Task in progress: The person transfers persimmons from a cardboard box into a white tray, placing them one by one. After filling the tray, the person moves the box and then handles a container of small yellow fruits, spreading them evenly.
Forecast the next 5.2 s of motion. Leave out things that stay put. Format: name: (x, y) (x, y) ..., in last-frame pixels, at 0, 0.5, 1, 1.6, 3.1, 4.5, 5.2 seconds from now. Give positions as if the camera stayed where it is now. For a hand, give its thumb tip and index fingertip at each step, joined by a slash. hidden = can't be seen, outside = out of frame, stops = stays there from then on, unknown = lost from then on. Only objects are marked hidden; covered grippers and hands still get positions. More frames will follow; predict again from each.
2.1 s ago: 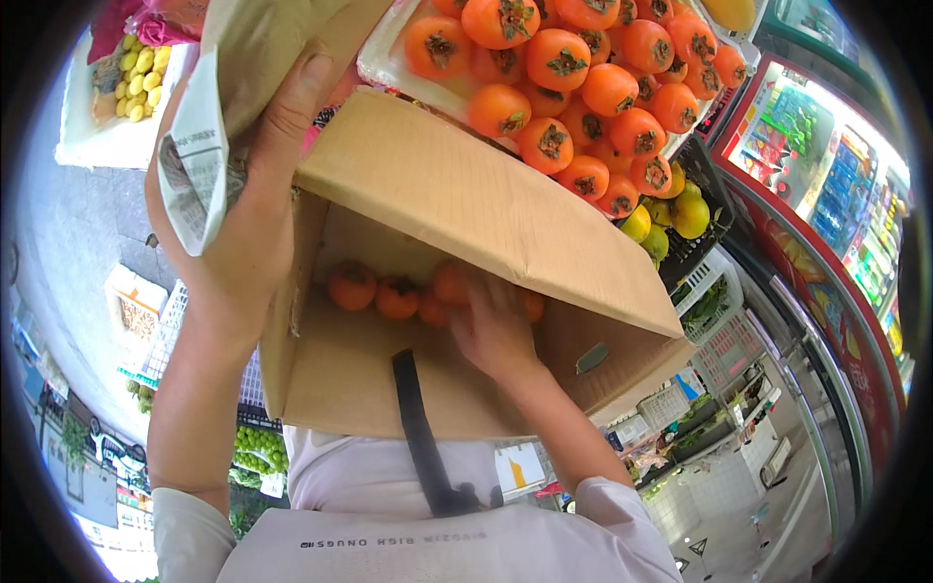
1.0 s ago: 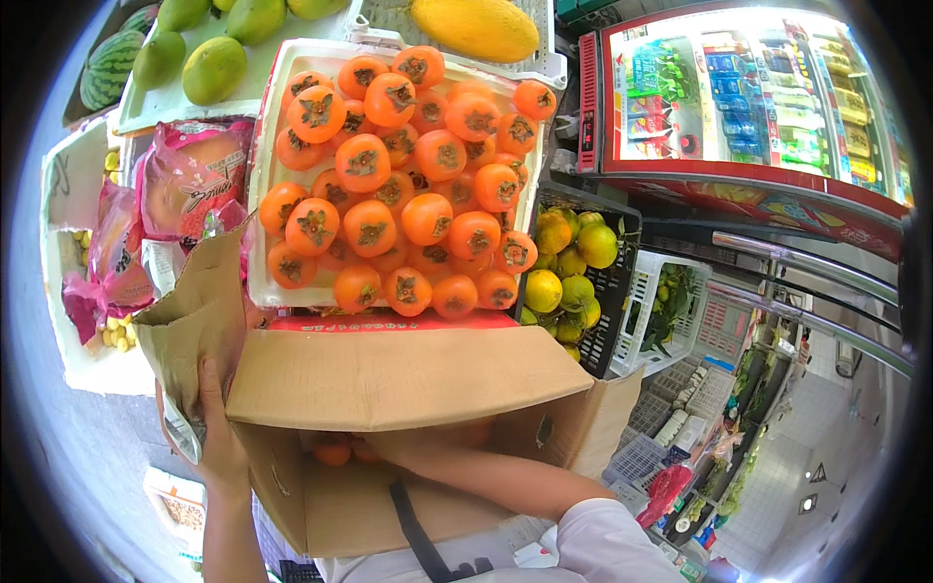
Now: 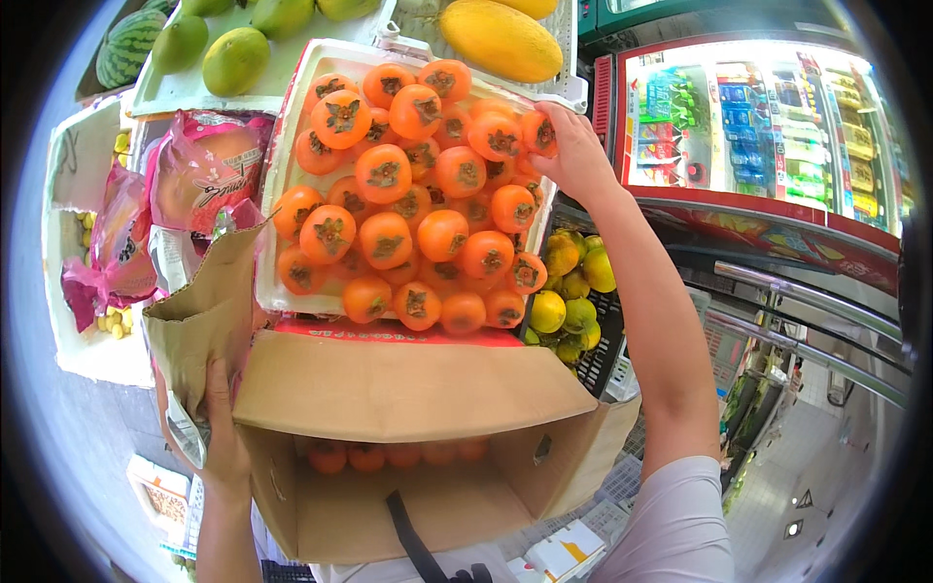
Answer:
open cardboard box: (415, 437) (399, 435) (393, 450) (423, 448) (379, 450) stops
cardboard sheet with newspaper: (204, 321) (198, 309) (188, 345) (196, 317) (190, 356) (210, 321) (208, 331)
orange persimmon: hidden hidden (447, 424) (465, 497) hidden (493, 134) (493, 134)
orange persimmon: hidden hidden hidden hidden (457, 432) (502, 217) (498, 209)
left hand: (207, 369)/(190, 345) (204, 378)/(195, 339) (203, 353)/(183, 327) (202, 359)/(184, 336) (201, 359)/(192, 324) (218, 359)/(198, 343) (217, 363)/(202, 355)
right hand: (538, 154)/(538, 108) (571, 191)/(588, 163) (454, 442)/(464, 402) (475, 522)/(446, 472) (452, 461)/(459, 429) (497, 246)/(499, 191) (492, 237)/(502, 175)

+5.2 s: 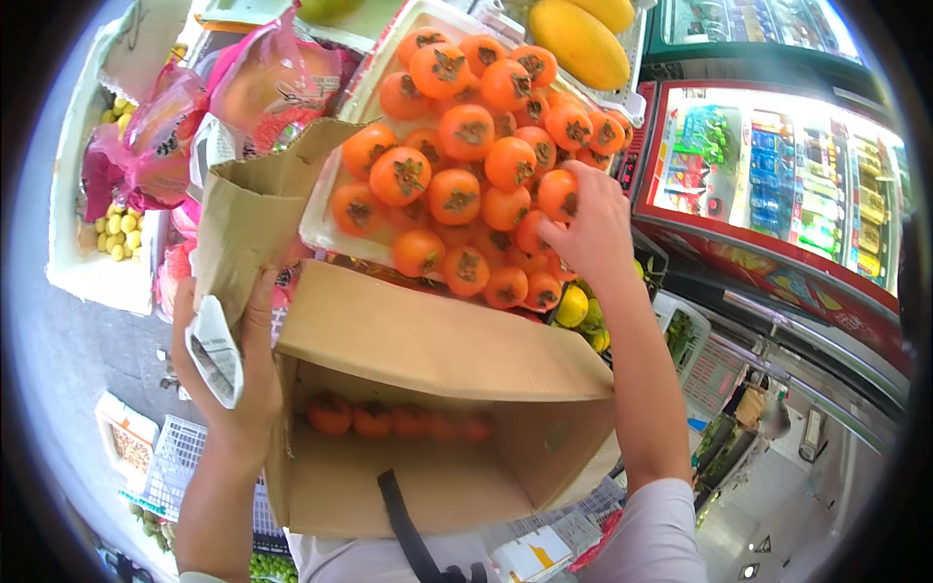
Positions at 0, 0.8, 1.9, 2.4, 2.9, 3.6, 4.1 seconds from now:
open cardboard box: (437, 405) (382, 407) (416, 416) (428, 406) (416, 411) (427, 404) (419, 403)
cardboard sheet with newspaper: (255, 240) (213, 303) (185, 314) (231, 367) (287, 417) (302, 407) (289, 398)
orange persimmon: (558, 194) (363, 103) hidden (355, 100) stops
orange persimmon: (329, 414) (329, 414) (324, 412) (374, 504) (402, 227) (413, 122) (410, 116)
left hand: (257, 279)/(239, 268) (217, 351)/(192, 335) (249, 390)/(272, 368) (287, 424)/(243, 404) (301, 457)/(250, 457) (315, 457)/(260, 452) (304, 448)/(255, 445)
right hand: (548, 218)/(571, 163) (355, 131)/(382, 80) (312, 421)/(324, 400) (396, 541)/(356, 472) (398, 278)/(415, 181) (398, 151)/(432, 90) (473, 360)/(495, 329)

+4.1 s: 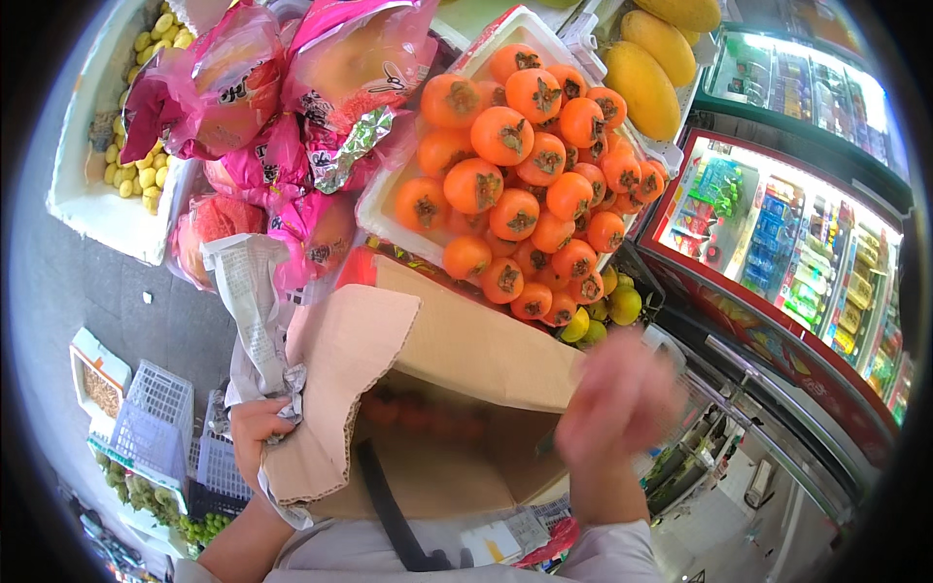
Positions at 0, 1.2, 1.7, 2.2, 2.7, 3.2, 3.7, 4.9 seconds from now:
open cardboard box: (452, 401) (439, 401) (441, 392) (446, 392) (424, 387) (427, 396) (429, 399) (433, 401)
cardboard sheet with newspaper: (321, 379) (214, 347) (212, 346) (230, 341) (192, 329) (191, 336) (205, 346) (201, 354)
orange persimmon: hidden (467, 512) (556, 277) (515, 268) stops
orange persimmon: (416, 411) (416, 411) (416, 411) (416, 411) (412, 409) (487, 429) (610, 447) (544, 283)
left hand: (327, 430)/(280, 425) (268, 408)/(280, 376) (274, 411)/(280, 378) (285, 416)/(288, 392) (264, 408)/(268, 381) (257, 415)/(266, 384) (257, 409)/(266, 382) (259, 419)/(260, 389)
right hand: (555, 384)/(581, 364) (494, 516)/(441, 489) (538, 305)/(557, 260) (523, 294)/(527, 265) (422, 437)/(419, 411) (401, 414)/(414, 397) (624, 465)/(594, 407) (530, 307)/(552, 269)

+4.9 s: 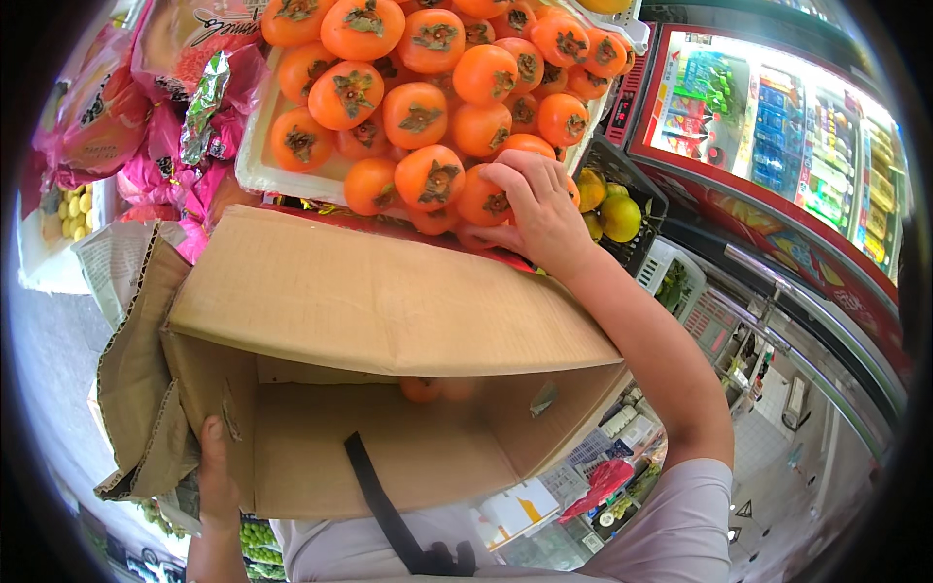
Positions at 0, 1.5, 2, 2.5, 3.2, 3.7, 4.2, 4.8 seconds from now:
open cardboard box: (394, 367) (377, 368) (376, 369) (377, 379) (379, 373) (389, 373) (395, 369) (407, 370)
cardboard sheet with newspaper: (141, 372) (102, 337) (107, 343) (132, 354) (124, 350) (136, 354) (148, 352) (163, 340)
orange persimmon: (421, 388) (439, 429) (447, 432) (622, 282) (541, 220) stops
orange persimmon: (459, 388) (459, 388) (459, 388) (459, 388) (459, 388) hidden hidden (668, 217)
left hand: (205, 425)/(208, 393) (190, 421)/(183, 384) (186, 412)/(179, 372) (183, 408)/(195, 378) (185, 425)/(176, 388) (193, 411)/(199, 377) (207, 408)/(221, 372) (200, 407)/(177, 375)
right hand: (478, 230)/(485, 172) (477, 450)/(404, 391) (421, 486)/(430, 380) (566, 321)/(621, 246) (544, 248)/(545, 207) (441, 380)/(457, 370) (434, 380)/(443, 373) (701, 221)/(648, 172)

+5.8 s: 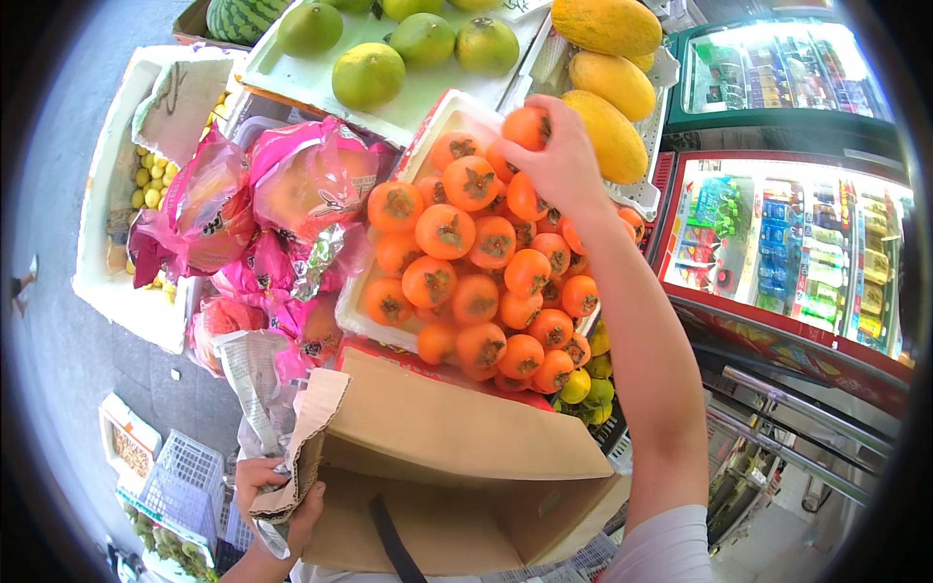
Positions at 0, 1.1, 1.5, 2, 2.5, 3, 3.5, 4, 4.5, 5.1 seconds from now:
open cardboard box: (452, 469) (449, 482) (440, 483) (366, 534) (131, 523) hidden hidden hidden hidden hidden
cardboard sheet with newspaper: (292, 437) (280, 431) (251, 468) outside hidden hidden hidden hidden hidden hidden
orange persimmon: (526, 130) (463, 120) (463, 120) (463, 120) hidden hidden hidden hidden hidden hidden
left hand: (320, 489)/(279, 481) (326, 456)/(289, 452) (293, 470)/(249, 447) unknown
right hand: (502, 141)/(533, 103) (564, 485)/(620, 475) (538, 480)/(533, 480) (540, 567)/(534, 556) outside/(243, 580) unknown

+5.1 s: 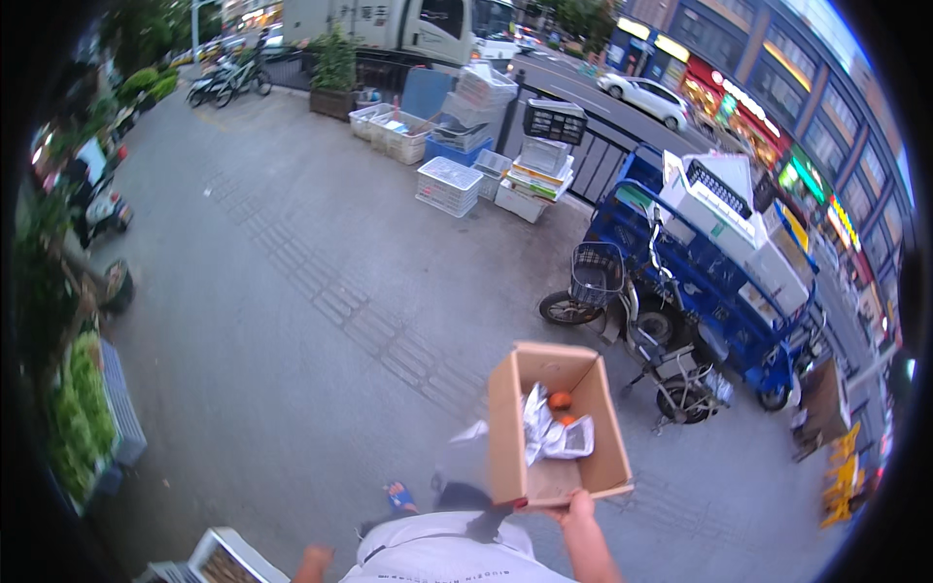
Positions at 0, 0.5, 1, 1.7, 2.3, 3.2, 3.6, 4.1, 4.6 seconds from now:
open cardboard box: (558, 426) (512, 327) (519, 252) (491, 148) (471, 164) hidden hidden hidden hidden
cardboard sheet with newspaper: (554, 437) (505, 328) (517, 255) (486, 148) (468, 165) hidden hidden hidden hidden
left hand: (340, 551)/(332, 548) (339, 328)/(332, 328) (368, 312)/(360, 318) (370, 202)/(366, 207) (410, 172)/(402, 177) (483, 240)/(482, 245) unknown
right hand: (571, 494)/(565, 489) (519, 362)/(519, 370) (527, 280)/(525, 289) (509, 158)/(509, 168) (452, 175)/(453, 181) (397, 182)/(400, 183) (361, 243)/(358, 245) (404, 361)/(400, 366) (379, 410)/(373, 406)

